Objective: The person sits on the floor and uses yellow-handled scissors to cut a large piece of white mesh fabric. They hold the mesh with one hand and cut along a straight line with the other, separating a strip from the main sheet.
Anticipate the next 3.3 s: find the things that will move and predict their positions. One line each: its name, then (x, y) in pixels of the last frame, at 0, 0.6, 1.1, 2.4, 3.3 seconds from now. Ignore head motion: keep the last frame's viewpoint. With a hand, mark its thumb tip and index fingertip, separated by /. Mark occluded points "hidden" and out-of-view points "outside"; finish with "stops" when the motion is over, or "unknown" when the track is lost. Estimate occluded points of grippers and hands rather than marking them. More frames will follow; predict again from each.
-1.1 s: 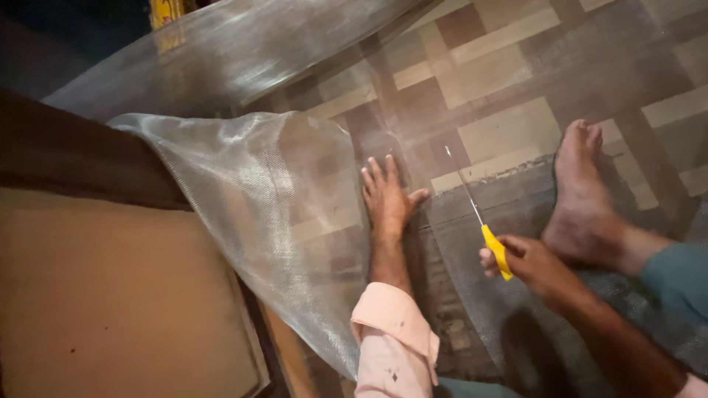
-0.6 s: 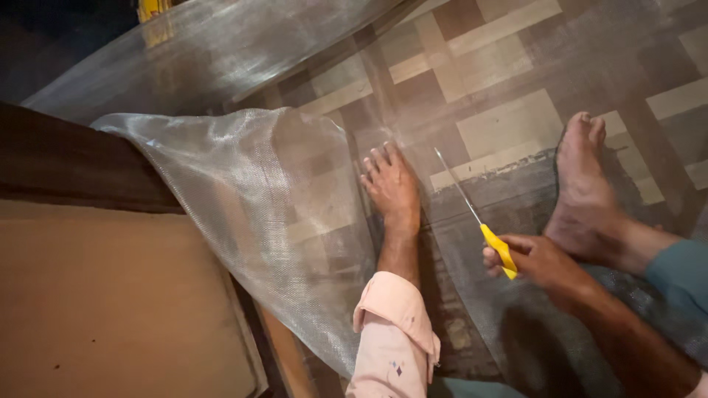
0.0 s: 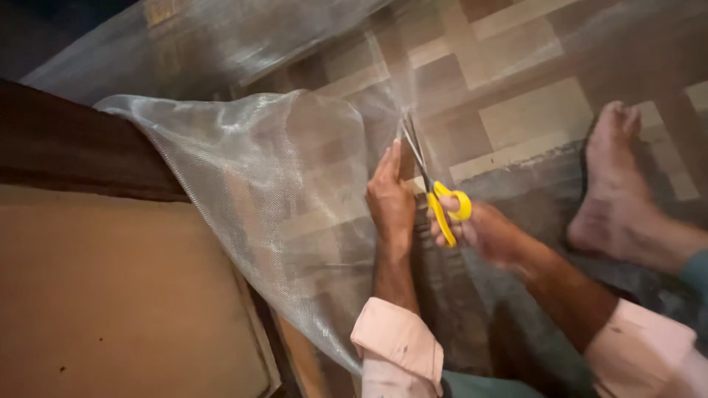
yellow-handled scissors: (430, 190) (416, 156) (415, 154) (414, 146) (414, 147)
left hand: (394, 176)/(395, 138) (388, 180)/(391, 145) (388, 183)/(389, 147) (382, 177)/(386, 148) (380, 179)/(382, 150)
right hand: (444, 200)/(430, 213) (428, 163)/(418, 174) (418, 165)/(416, 177) (419, 159)/(415, 170) (415, 158)/(416, 168)

